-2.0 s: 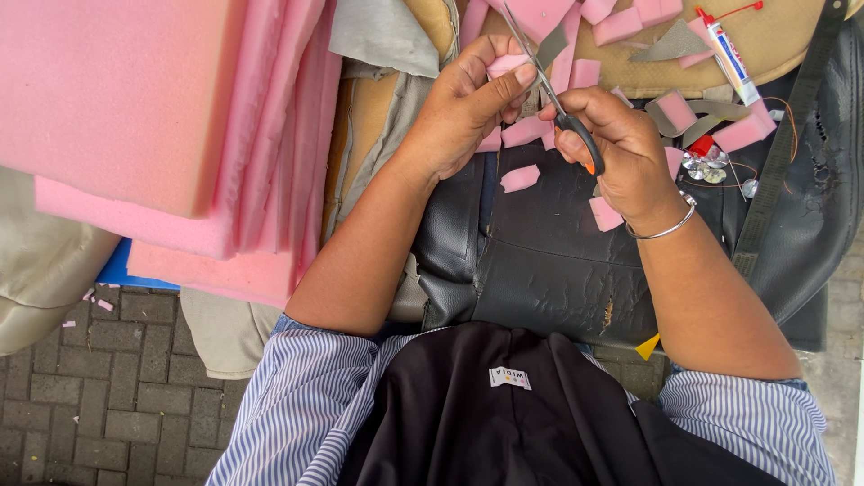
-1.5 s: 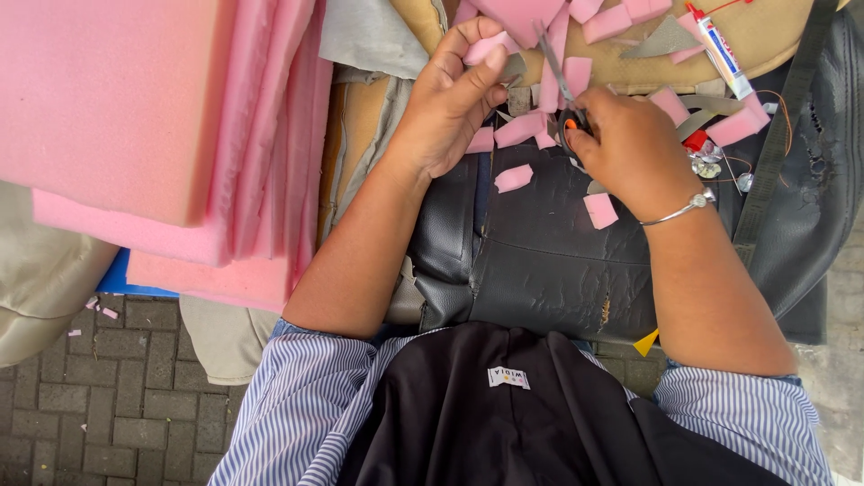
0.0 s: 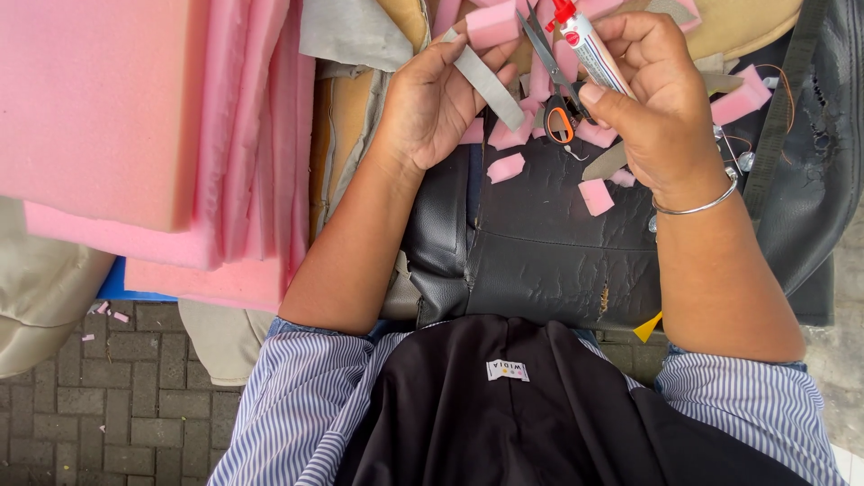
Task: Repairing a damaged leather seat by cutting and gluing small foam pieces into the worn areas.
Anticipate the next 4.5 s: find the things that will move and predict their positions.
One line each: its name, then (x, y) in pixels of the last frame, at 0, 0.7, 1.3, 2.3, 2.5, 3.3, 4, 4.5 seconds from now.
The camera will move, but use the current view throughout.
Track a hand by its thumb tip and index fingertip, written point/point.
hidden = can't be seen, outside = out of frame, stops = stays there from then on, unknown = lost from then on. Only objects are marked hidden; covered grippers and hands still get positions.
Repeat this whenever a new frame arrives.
white glue tube with red nozzle: (594, 57) (621, 42) (622, 50) (560, 91) (547, 105) (546, 117) (579, 95) (624, 71)
small pink foam block: (493, 24) (512, 57) hidden hidden hidden hidden (480, 106) (480, 106)
grey leather strip: (487, 84) (496, 93) (496, 85) (500, 93) (491, 85) (477, 63) (469, 61) (464, 47)
left hand: (465, 35)/(488, 13) (478, 61)/(513, 24) (487, 46)/(506, 51) (486, 56)/(501, 50) (473, 43)/(497, 44) (446, 18)/(468, 25) (437, 18)/(450, 12) (439, 20)/(443, 53)
right hand: (586, 90)/(602, 35) (615, 49)/(644, 31) (622, 52)/(653, 43) (560, 93)/(572, 88) (548, 107)/(564, 103) (543, 116)/(551, 108) (580, 97)/(595, 93) (620, 69)/(640, 64)

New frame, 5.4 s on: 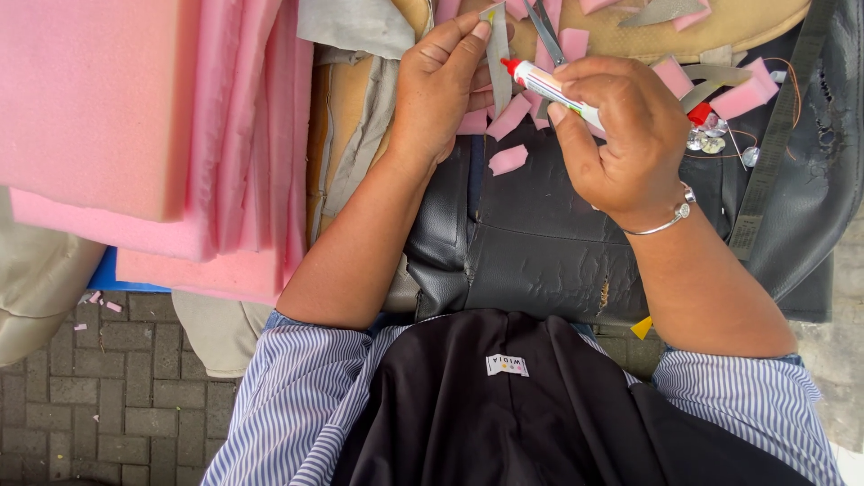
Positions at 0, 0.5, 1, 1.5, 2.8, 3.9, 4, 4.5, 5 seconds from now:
white glue tube with red nozzle: (558, 92) (555, 103) (605, 90) (561, 78) (556, 117) (636, 61) (654, 43) (640, 31) (582, 66)
grey leather strip: (498, 61) (495, 54) (488, 57) (512, 75) (489, 48) (491, 28) (493, 30) (500, 34) (515, 62)
left hand: (483, 28)/(498, 22) (475, 22)/(491, 12) (468, 22)/(486, 21) (500, 48)/(518, 42) (462, 13)/(475, 10) (446, 2)/(450, 7) (447, 5)/(451, 7) (463, 14)/(467, 17) (490, 33)/(498, 29)
right hand: (558, 96)/(569, 92) (553, 107)/(562, 100) (605, 97)/(627, 92) (567, 88)/(577, 79) (559, 122)/(564, 115) (638, 60)/(652, 61) (655, 44)/(672, 43) (650, 36)/(676, 17) (584, 67)/(600, 59)

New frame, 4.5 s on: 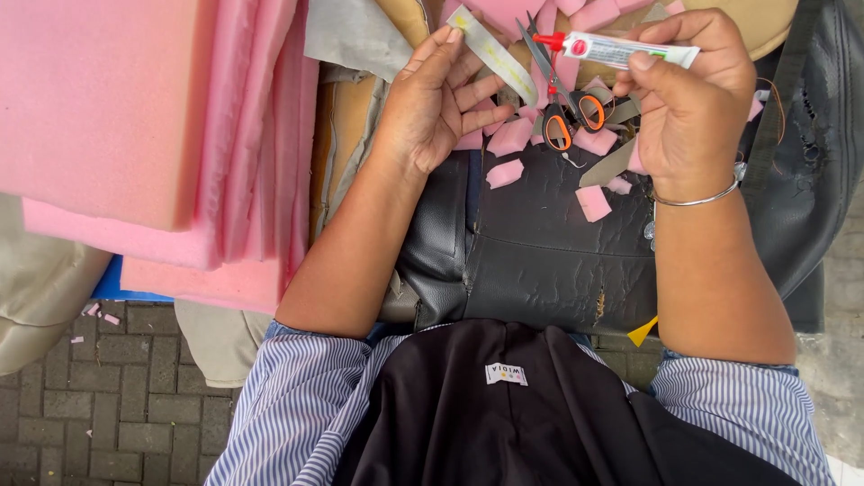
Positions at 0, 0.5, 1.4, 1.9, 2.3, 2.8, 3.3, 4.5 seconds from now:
white glue tube with red nozzle: (625, 53) (570, 84) (562, 94) (564, 95) (581, 91) (559, 84) (573, 92) (581, 71)
grey leather strip: (494, 54) (508, 80) (508, 80) (510, 83) (508, 81) (493, 65) (490, 64) (488, 54)
left hand: (459, 35)/(463, 38) (485, 53)/(493, 50) (483, 56)/(495, 51) (485, 57)/(495, 51) (486, 53)/(507, 55) (468, 44)/(477, 38) (464, 43)/(474, 35) (448, 26)/(461, 16)
right hand: (635, 57)/(658, 40) (573, 85)/(587, 78) (569, 98)/(580, 91) (572, 97)/(583, 90) (589, 91)/(598, 85) (582, 101)/(577, 97) (576, 90)/(591, 79) (591, 68)/(607, 59)

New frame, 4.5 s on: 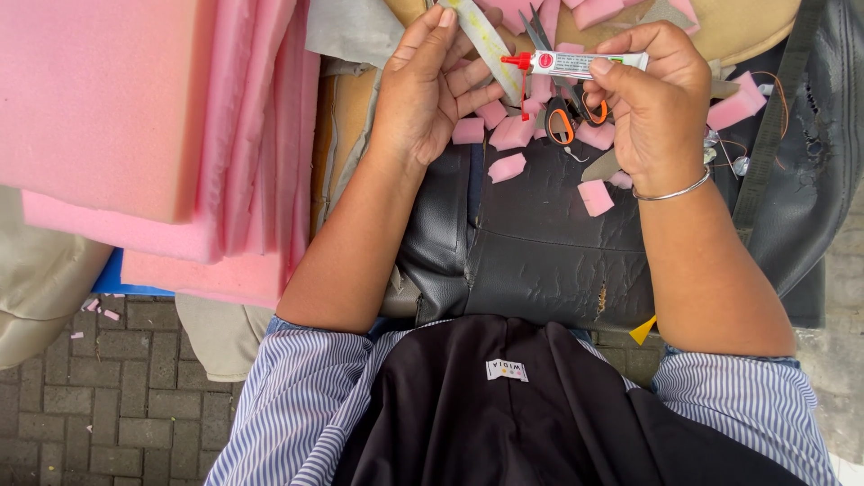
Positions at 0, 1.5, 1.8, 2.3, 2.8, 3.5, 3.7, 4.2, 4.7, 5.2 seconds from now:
white glue tube with red nozzle: (583, 65) (574, 83) (596, 73) (680, 10) (698, 28) (707, 30) stops
small pink foam block: (491, 113) (491, 113) (491, 113) (491, 113) (491, 113) (491, 113) (491, 113) (491, 113) (492, 98) (536, 84)
grey leather strip: (490, 47) (485, 39) (479, 36) (482, 39) (490, 40) (538, 97) (542, 109) (559, 95) (579, 79) (604, 59)
left hand: (450, 18)/(463, 9) (456, 22)/(469, 9) (453, 21)/(468, 7) (446, 18)/(455, 6) (454, 18)/(465, 9) (521, 72)/(534, 65) (529, 80)/(540, 70) (483, 79)/(501, 57) (478, 104)/(489, 74) (529, 92)/(539, 63)
right hand: (593, 62)/(609, 52) (577, 79)/(595, 71) (599, 69)/(618, 58) (683, 14)/(710, 10) (703, 23)/(715, 27) (562, 74)/(560, 75) (552, 86)/(556, 87) unknown

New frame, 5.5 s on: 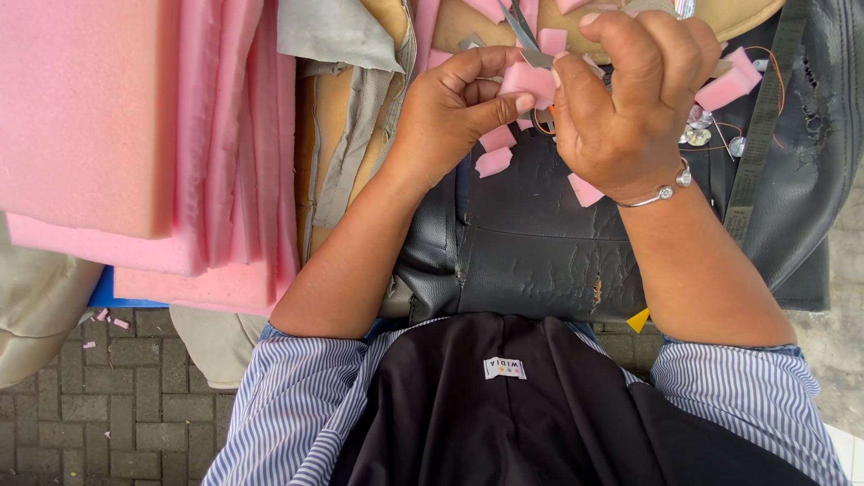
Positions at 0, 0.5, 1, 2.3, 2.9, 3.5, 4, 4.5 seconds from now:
small pink foam block: (528, 85) (516, 74) (523, 64) (526, 57) (530, 64) (527, 80) (541, 95) (544, 98)
grey leather strip: (543, 59) (543, 66) (534, 69) (535, 72) (549, 36) (551, 71) (562, 97) (563, 99)
left hand: (529, 104)/(523, 55) (529, 95)/(521, 46) (511, 77)/(513, 49) (512, 81)/(506, 41) (509, 70)/(510, 66) (514, 81)/(522, 66) (532, 93)/(538, 80) (535, 95)/(550, 82)
right hand: (590, 58)/(568, 60) (568, 67)/(554, 73) (551, 84)/(544, 78) (550, 73)/(555, 47) (562, 81)/(562, 71) (600, 52)/(603, 24) (591, 57)/(597, 57) (588, 50)/(595, 58)

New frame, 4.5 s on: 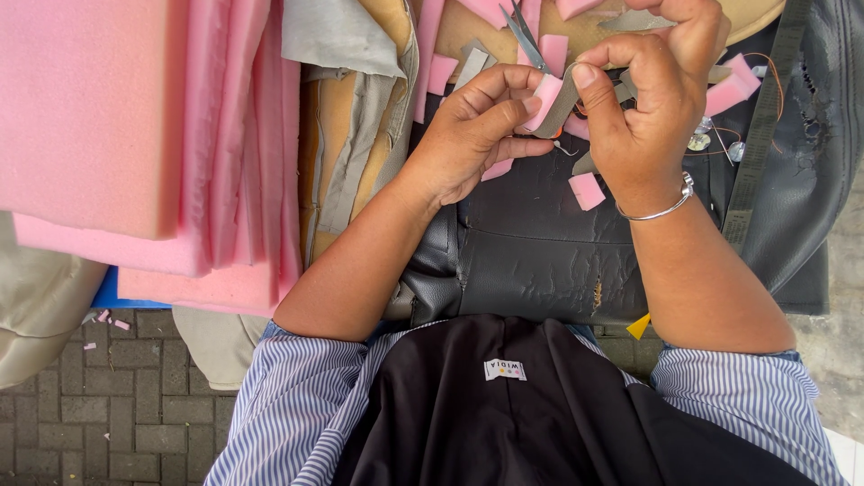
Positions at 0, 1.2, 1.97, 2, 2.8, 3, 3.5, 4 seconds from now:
small pink foam block: (543, 101) (522, 70) (523, 69) (525, 69) (524, 91) (524, 99) (505, 60) (523, 84)
grey leather strip: (562, 103) (543, 77) (543, 74) (543, 74) (545, 100) (546, 100) (529, 51) (533, 66)
left hand: (534, 98)/(549, 86) (524, 96)/(536, 58) (521, 95)/(527, 51) (522, 96)/(529, 52) (530, 109)/(532, 59) (534, 113)/(535, 51) (512, 77)/(502, 43) (528, 101)/(528, 70)
right hand: (585, 55)/(592, 63) (559, 99)/(553, 59) (541, 89)/(556, 44) (542, 91)/(556, 46) (549, 96)/(559, 79) (545, 104)/(559, 89) (556, 73)/(560, 46) (558, 68)/(561, 58)

